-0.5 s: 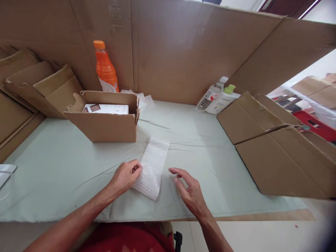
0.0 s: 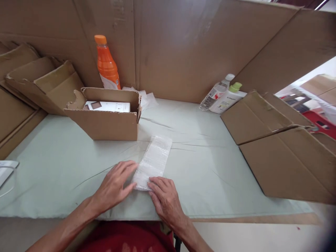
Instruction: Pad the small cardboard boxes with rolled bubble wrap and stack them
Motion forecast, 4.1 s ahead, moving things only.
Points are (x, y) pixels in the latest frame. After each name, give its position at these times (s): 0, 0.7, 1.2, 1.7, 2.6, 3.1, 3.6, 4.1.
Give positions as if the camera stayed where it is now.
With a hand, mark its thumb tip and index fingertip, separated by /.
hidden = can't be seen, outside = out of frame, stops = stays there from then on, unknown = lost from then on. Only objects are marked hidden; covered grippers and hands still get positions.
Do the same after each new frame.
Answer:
white bubble wrap sheet: (154, 163) (151, 164) (149, 164) (147, 171) (146, 160) (140, 103) (132, 100) (130, 100)
left hand: (135, 179)/(140, 165) (139, 178)/(143, 165) (139, 174)/(145, 164) (137, 176)/(143, 165) (130, 163)/(131, 149) (125, 151)/(130, 147) (127, 152)/(132, 148) (114, 153)/(118, 148)
right hand: (153, 190)/(147, 185) (156, 189)/(149, 183) (157, 183)/(152, 174) (156, 185)/(150, 175) (154, 161)/(152, 160) (144, 96)/(144, 101) (138, 99)/(136, 99) (149, 94)/(144, 94)

